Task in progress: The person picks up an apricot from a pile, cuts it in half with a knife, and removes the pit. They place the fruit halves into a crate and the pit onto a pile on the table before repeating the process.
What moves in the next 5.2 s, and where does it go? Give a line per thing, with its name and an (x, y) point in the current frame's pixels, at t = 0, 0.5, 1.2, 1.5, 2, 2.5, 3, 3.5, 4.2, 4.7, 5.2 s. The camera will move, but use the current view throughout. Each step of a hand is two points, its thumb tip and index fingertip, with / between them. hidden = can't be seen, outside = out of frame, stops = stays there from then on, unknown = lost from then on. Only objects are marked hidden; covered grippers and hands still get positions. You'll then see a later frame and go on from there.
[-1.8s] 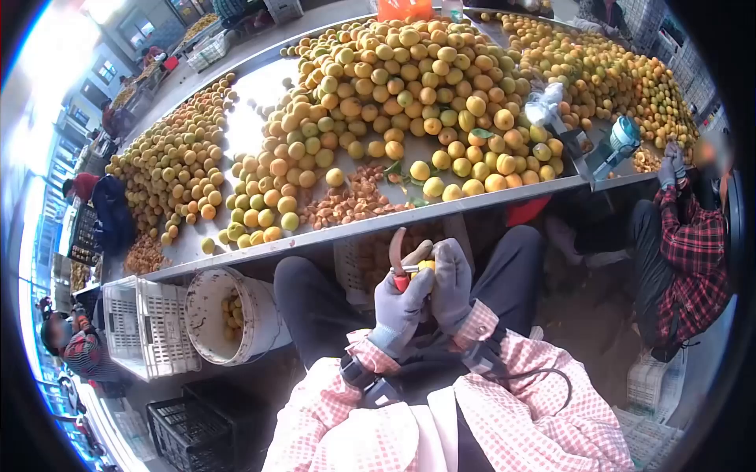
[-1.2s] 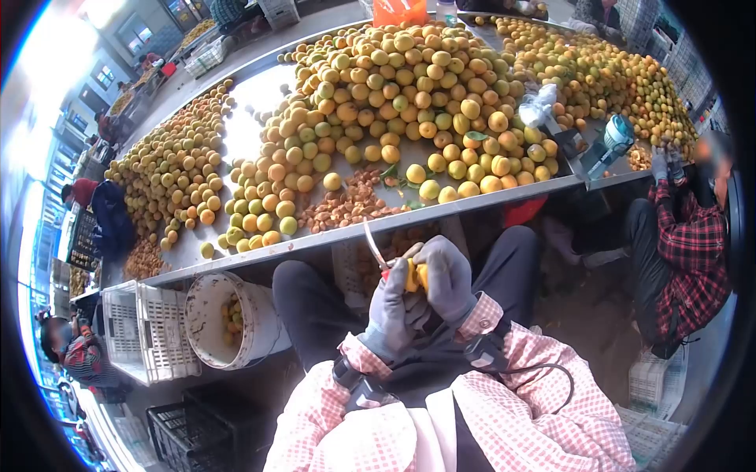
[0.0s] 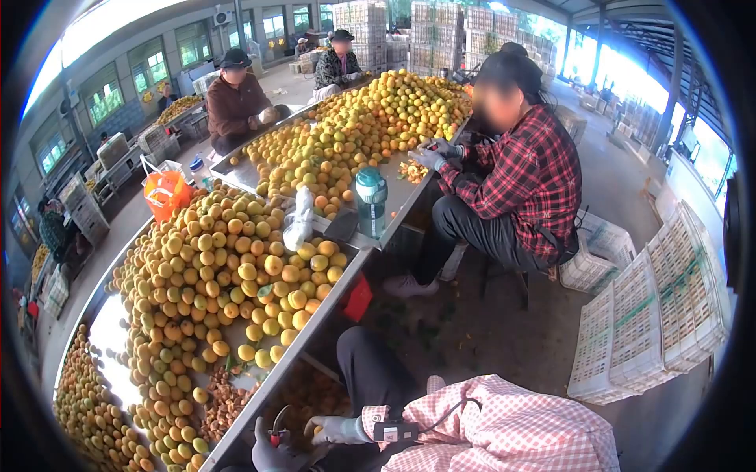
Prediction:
red-handled curved knife: (275, 433) (251, 450) (240, 471) (243, 471) (239, 471) outside (234, 470) (228, 463) (247, 468) (238, 456) (225, 470)
cut yellow apricot: (317, 431) (327, 469) (320, 464) (318, 465) (322, 470) (316, 469) outside (306, 467) outside (311, 463) (295, 435)
left hand: (285, 438)/(258, 420) (254, 443)/(261, 455) (254, 459)/(259, 447) (256, 465)/(265, 452) (243, 465)/(247, 447) outside/(253, 463) (239, 468)/(255, 461) (225, 456)/(240, 451) (257, 466)/(273, 458) (236, 447)/(250, 442) (222, 464)/(233, 459)
right hand: (312, 442)/(304, 435) (306, 462)/outside outside/(307, 465) outside/(309, 469) outside/(311, 471) outside/(301, 468) outside outside/(286, 459) outside (295, 452)/(300, 456) (281, 427)/(284, 432)

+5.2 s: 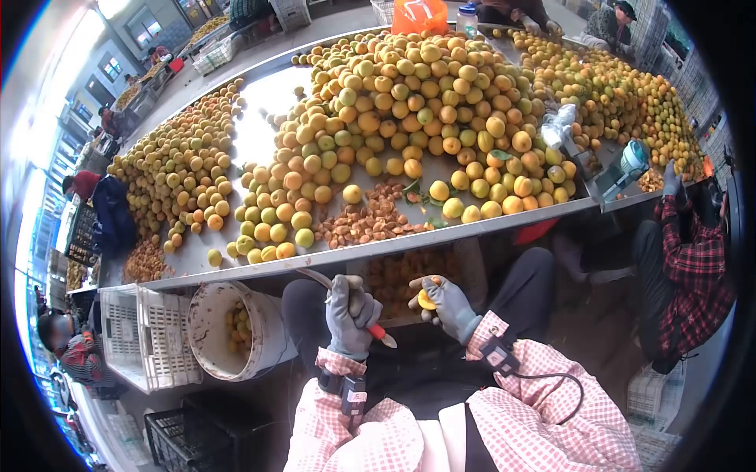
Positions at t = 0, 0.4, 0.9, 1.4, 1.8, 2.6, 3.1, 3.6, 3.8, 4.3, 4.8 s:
red-handled curved knife: (334, 288) (337, 286) (356, 284) (354, 285) (363, 287) (370, 284) (402, 302) (433, 329) (407, 316) (421, 338) (425, 332)
yellow apricot: (352, 194) (352, 194) (352, 194) (356, 199) (362, 196) (354, 192) (416, 298) (456, 308) (460, 324) (460, 326) (453, 333)
yellow-green apricot: hidden hidden hidden (349, 175) (358, 174) (350, 193) stops
brown apricot pit: (436, 282) (426, 276) (373, 183) hidden hidden hidden hidden hidden hidden hidden hidden
left hand: (336, 279)/(358, 283) (344, 279)/(361, 286) (373, 283)/(383, 288) (369, 281)/(378, 286) (378, 284)/(387, 289) (385, 283)/(393, 287) (403, 306)/(396, 299) (442, 340)/(448, 309) (413, 317)/(412, 286) (431, 337)/(430, 311) (419, 334)/(416, 315)
right hand: (423, 283)/(416, 289) (425, 278)/(420, 276) (377, 194)/(373, 180) (350, 190)/(342, 172) (360, 176)/(354, 159) (352, 209)/(346, 186) (406, 295)/(400, 284) (463, 287)/(445, 285) (468, 298)/(449, 298) (458, 343)/(451, 315) (436, 338)/(435, 323)

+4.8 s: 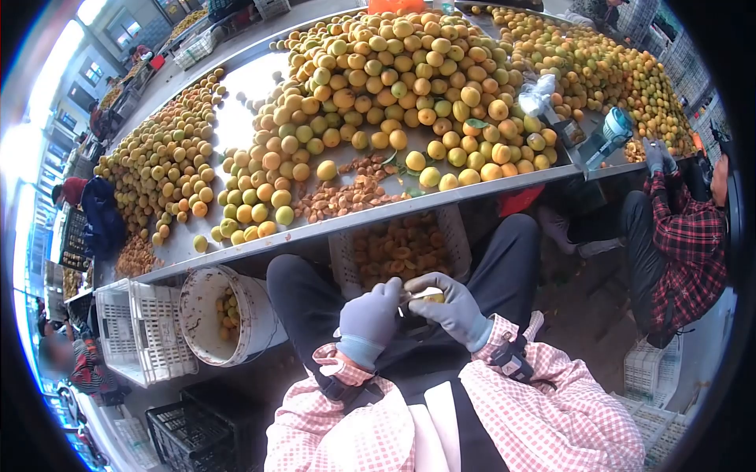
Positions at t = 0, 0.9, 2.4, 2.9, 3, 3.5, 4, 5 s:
red-handled curved knife: (404, 301) (394, 306) (346, 323) (294, 286) (293, 284) (372, 306) (393, 318) (393, 295)
yellow apricot: (430, 299) (421, 291) (360, 304) (357, 315) (362, 301) (404, 314) (412, 319) (424, 299)
left hand: (399, 302)/(394, 283) (402, 326)/(408, 318) (346, 332)/(337, 324) (306, 296)/(297, 294) (307, 290)/(305, 284) (386, 324)/(381, 316) (403, 341)/(401, 324) (407, 318)/(403, 302)
right hand: (413, 304)/(412, 289) (413, 302)/(409, 265) (355, 324)/(352, 289) (359, 342)/(343, 290) (363, 326)/(351, 278) (393, 340)/(387, 300) (410, 343)/(400, 309) (415, 318)/(412, 286)

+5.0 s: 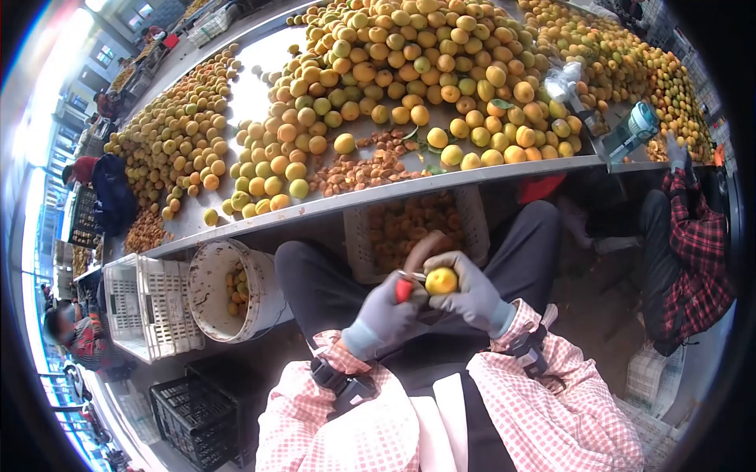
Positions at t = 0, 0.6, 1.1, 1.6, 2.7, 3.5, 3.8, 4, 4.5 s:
red-handled curved knife: (409, 276) (424, 299) (422, 316) (427, 304) (421, 291) (423, 288) (423, 288) (424, 292) (418, 303)
yellow apricot: (442, 282) (461, 277) (451, 288) (448, 281) (435, 263) (435, 266) (437, 266) (438, 272) (461, 255)
left hand: (422, 301)/(419, 284) (434, 316)/(426, 291) (431, 337)/(434, 327) (437, 320)/(441, 304) (437, 307)/(439, 295) (433, 305)/(430, 288) (430, 304)/(425, 292) (432, 307)/(429, 291) (424, 316)/(417, 306)
right hand: (432, 302)/(430, 267) (453, 304)/(452, 258) (442, 315)/(442, 276) (438, 304)/(436, 260) (447, 273)/(433, 254) (447, 271)/(430, 261) (447, 269)/(439, 254) (455, 268)/(441, 265) (488, 242)/(457, 257)

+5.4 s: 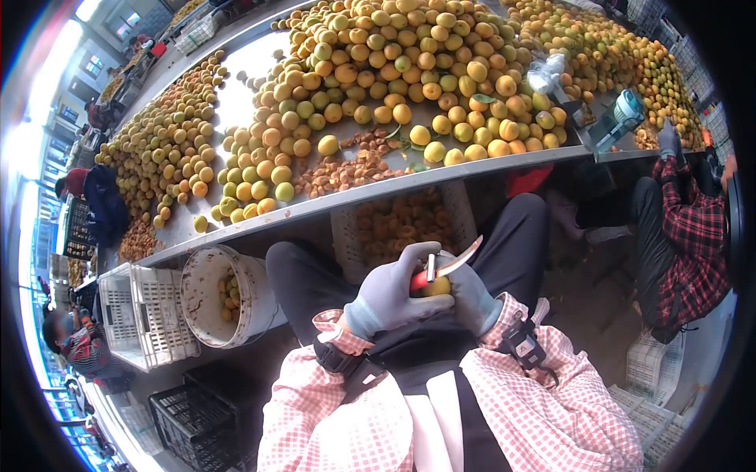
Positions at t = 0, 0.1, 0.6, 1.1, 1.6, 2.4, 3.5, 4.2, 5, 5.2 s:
red-handled curved knife: (432, 275) (431, 281) (420, 272) (414, 268) (417, 263) (397, 244) (376, 235) (332, 239) (333, 252) (325, 256)
yellow apricot: (436, 287) (437, 289) (434, 271) (436, 269) (431, 274) (424, 258) (416, 302) (413, 300) (417, 304) (416, 305)
left hand: (445, 303)/(433, 247) (445, 305)/(437, 249) (443, 292)/(427, 224) (450, 282)/(441, 233) (448, 286)/(431, 229) (413, 238)/(434, 252) (394, 246)/(421, 245) (344, 228)/(368, 217) (347, 244)/(374, 238) (337, 246)/(369, 239)
right hand: (435, 261)/(421, 262) (425, 281)/(416, 270) (440, 235)/(428, 247) (453, 239)/(441, 244) (435, 234)/(425, 244) (428, 229)/(428, 244) (410, 286)/(393, 288) (402, 315)/(398, 286) (399, 321)/(400, 291) (400, 323)/(400, 291)

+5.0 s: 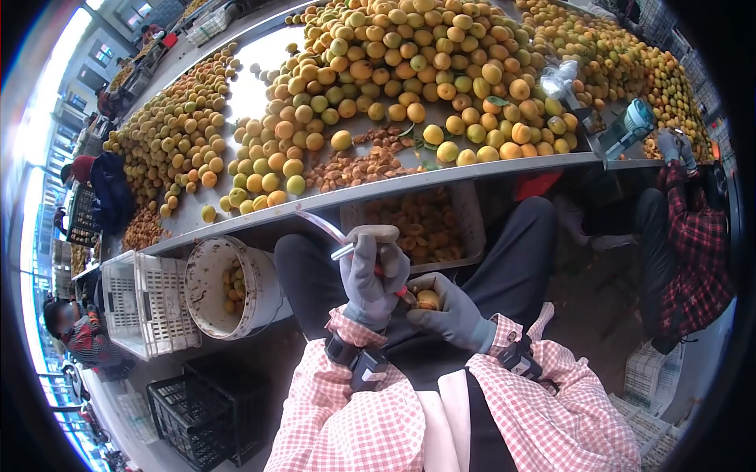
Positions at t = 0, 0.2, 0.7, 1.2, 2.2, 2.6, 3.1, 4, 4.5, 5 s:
red-handled curved knife: (347, 245) (339, 249) (346, 252) (366, 253) (368, 258) (358, 238) (292, 273) (236, 310) (274, 267) (304, 249)
yellow apricot: (426, 301) (426, 303) (427, 297) (428, 299) (432, 305) (427, 296) (434, 248) hidden hidden hidden
left hand: (362, 237)/(389, 233) (353, 239)/(384, 233) (367, 238)/(390, 237) (392, 247)/(415, 252) (401, 251)/(422, 256) (374, 229)/(401, 234) (300, 263)/(322, 266) (244, 309)/(262, 316) (288, 263)/(302, 270) (318, 241)/(329, 248)
right hand: (409, 317)/(410, 287) (409, 319)/(410, 288) (410, 309)/(416, 277) (409, 310)/(414, 286) (411, 322)/(419, 286) (427, 283)/(418, 282) (434, 237)/(425, 233) (264, 257)/(257, 255) (359, 141)/(354, 137) (299, 191)/(284, 182)

